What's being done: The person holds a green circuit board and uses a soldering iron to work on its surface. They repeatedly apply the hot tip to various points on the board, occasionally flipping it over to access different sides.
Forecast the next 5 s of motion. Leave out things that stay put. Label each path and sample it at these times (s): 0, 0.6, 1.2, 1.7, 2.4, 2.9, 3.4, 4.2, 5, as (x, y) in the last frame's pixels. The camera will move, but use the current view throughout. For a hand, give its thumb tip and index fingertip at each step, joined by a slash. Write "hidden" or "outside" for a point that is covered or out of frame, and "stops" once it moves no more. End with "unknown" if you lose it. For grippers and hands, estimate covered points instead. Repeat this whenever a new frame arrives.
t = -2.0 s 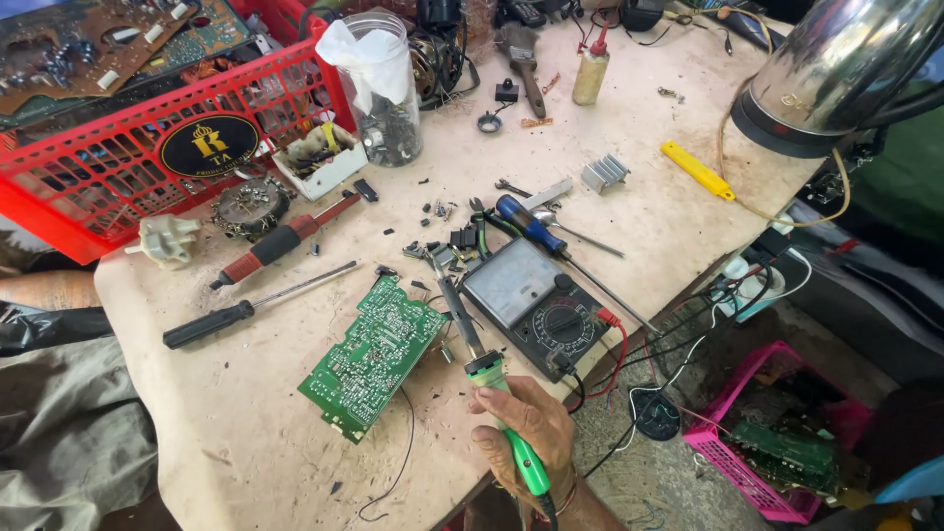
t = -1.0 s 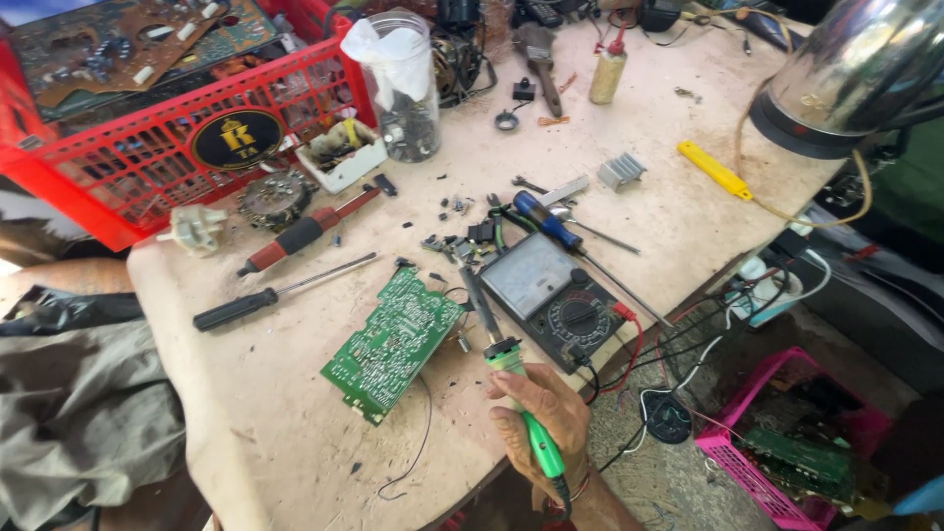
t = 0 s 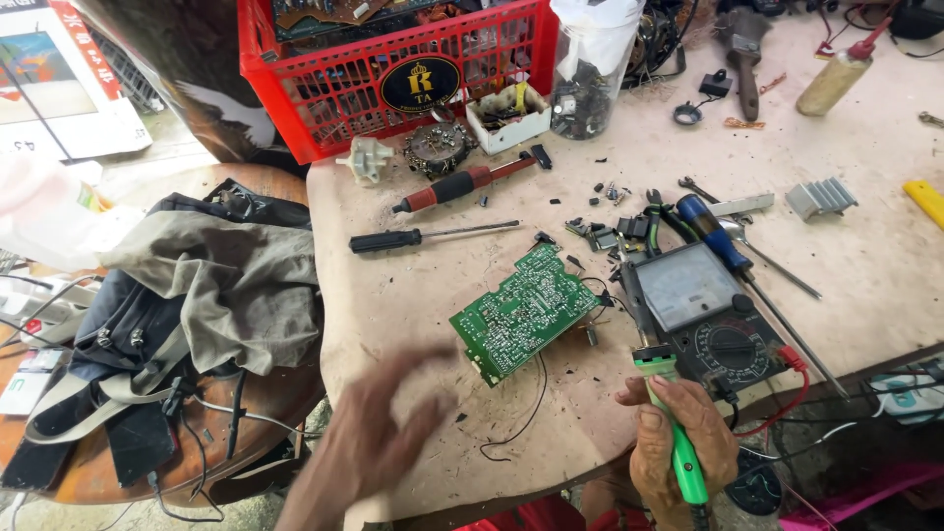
green circuit board: (525, 313) (533, 319) (515, 301) (509, 303) (498, 294) (502, 299) (496, 280) (564, 128) (535, 316)
green-handled soldering iron: (656, 367) (680, 378) (688, 372) (694, 368) (688, 366) (682, 367) (680, 364) (800, 346) (626, 419)
left hand: (452, 397)/(457, 351) (469, 325)/(459, 286) (497, 359)/(472, 277) (474, 340)/(463, 270) (455, 326)/(450, 268) (470, 335)/(458, 270) (483, 352)/(453, 270) (579, 199)/(513, 96) (511, 385)/(492, 291)
right hand: (649, 411)/(655, 383) (669, 413)/(684, 394) (670, 416)/(686, 389) (670, 410)/(686, 385) (667, 406)/(680, 381) (662, 407)/(675, 385) (664, 401)/(673, 379) (766, 402)/(801, 366) (641, 461)/(626, 426)

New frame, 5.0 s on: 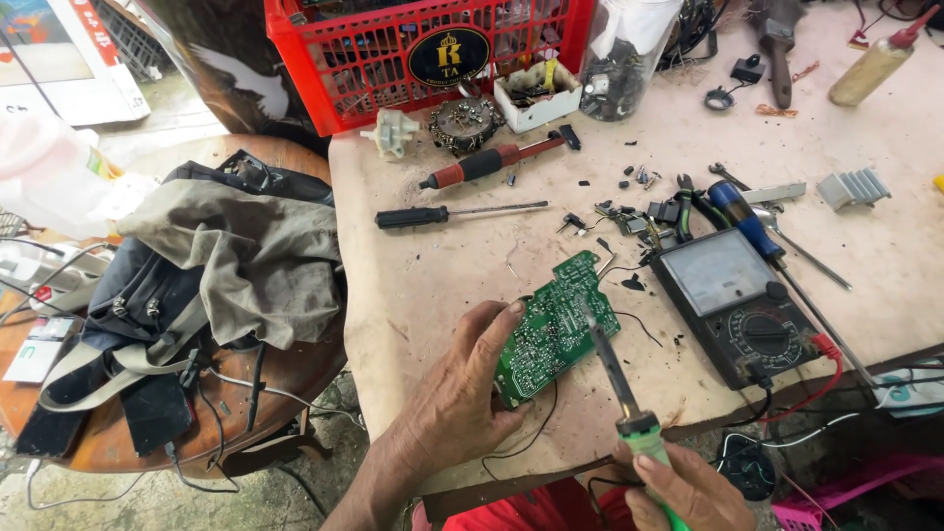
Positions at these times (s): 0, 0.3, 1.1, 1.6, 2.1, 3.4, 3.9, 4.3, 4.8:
green circuit board: (555, 327) (591, 324) (588, 402) (598, 392) (550, 361) (576, 328) (641, 318) (673, 300) (667, 297)
green-handled soldering iron: (642, 435) (689, 382) (661, 327) (666, 339) (684, 375) (662, 407) (769, 379) (824, 337) (821, 360)
left hand: (529, 403)/(515, 306) (518, 431)/(603, 387) (558, 415)/(567, 343) (584, 404)/(602, 356) (515, 331)/(545, 312) (570, 366)/(553, 297) (596, 368)/(576, 292) (533, 333)/(530, 296) (661, 399)/(657, 373)
right hand: (657, 481)/(641, 441) (651, 442)/(679, 409) (622, 385)/(649, 348) (626, 400)/(656, 358) (656, 426)/(675, 399) (609, 429)/(647, 430) (697, 397)/(774, 412) (776, 382)/(849, 365) (746, 401)/(837, 398)

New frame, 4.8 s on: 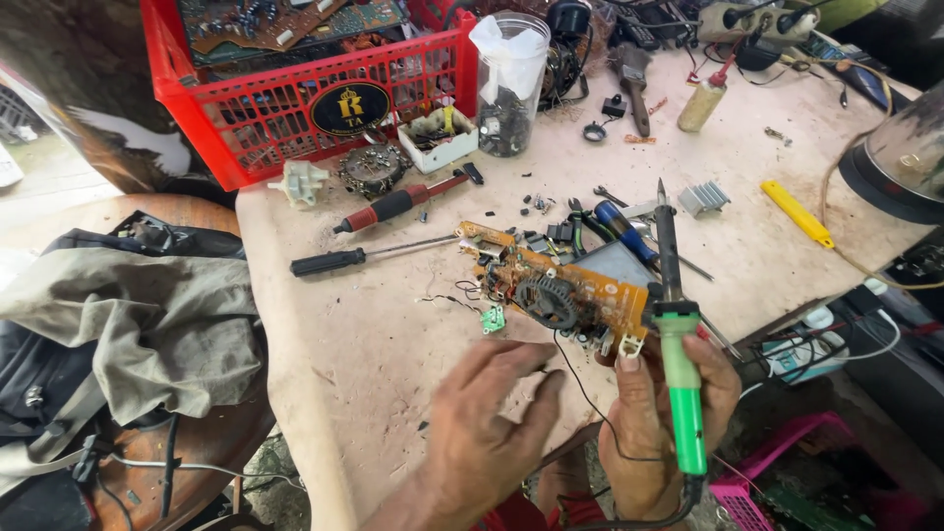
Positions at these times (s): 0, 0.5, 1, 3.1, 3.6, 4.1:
green circuit board: (558, 291) (522, 291) (509, 301) (498, 328) stops
green-handled soldering iron: (676, 322) (628, 346) (613, 352) hidden hidden (568, 487)
left hand: (561, 376)/(555, 355) (556, 351)/(543, 331) (540, 352)/(533, 347) (438, 356)/(462, 333) (441, 356)/(465, 332) (450, 359)/(465, 337)
right hand: (629, 367)/(692, 350) (579, 373)/(631, 374) (571, 383)/(618, 384) unknown

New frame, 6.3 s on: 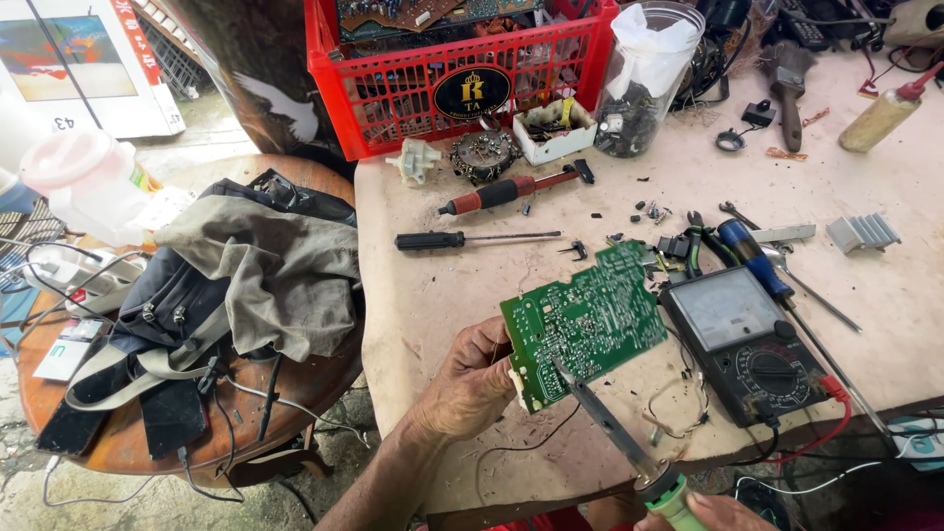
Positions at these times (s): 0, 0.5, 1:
green circuit board: (584, 323) (594, 335) (600, 348)

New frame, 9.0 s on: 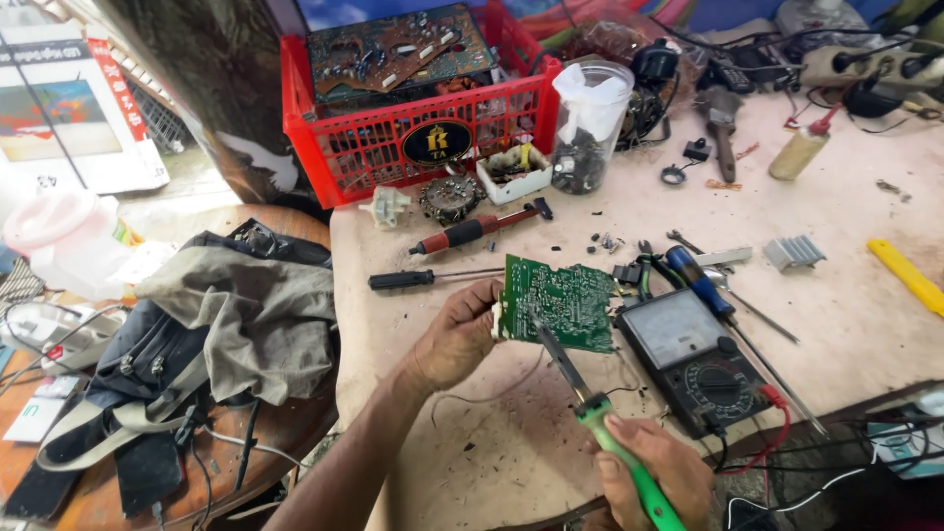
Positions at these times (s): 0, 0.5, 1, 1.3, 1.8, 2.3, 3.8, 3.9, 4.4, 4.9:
green-handled soldering iron: (594, 413) (584, 403) (582, 405) (584, 396) stops
left hand: (508, 312)/(528, 303) (502, 314)/(518, 303) (502, 303)/(519, 297) (497, 304)/(517, 277) (493, 304)/(512, 276) (506, 304)/(527, 287) stops
right hand: (603, 450)/(604, 435) (589, 439)/(593, 416) (587, 440)/(587, 416) (578, 433)/(585, 404) (588, 427)/(591, 396) (588, 438)/(587, 404) (598, 440)/(599, 409) (598, 437)/(600, 404) (593, 441)/(598, 407) (588, 441)/(596, 406)

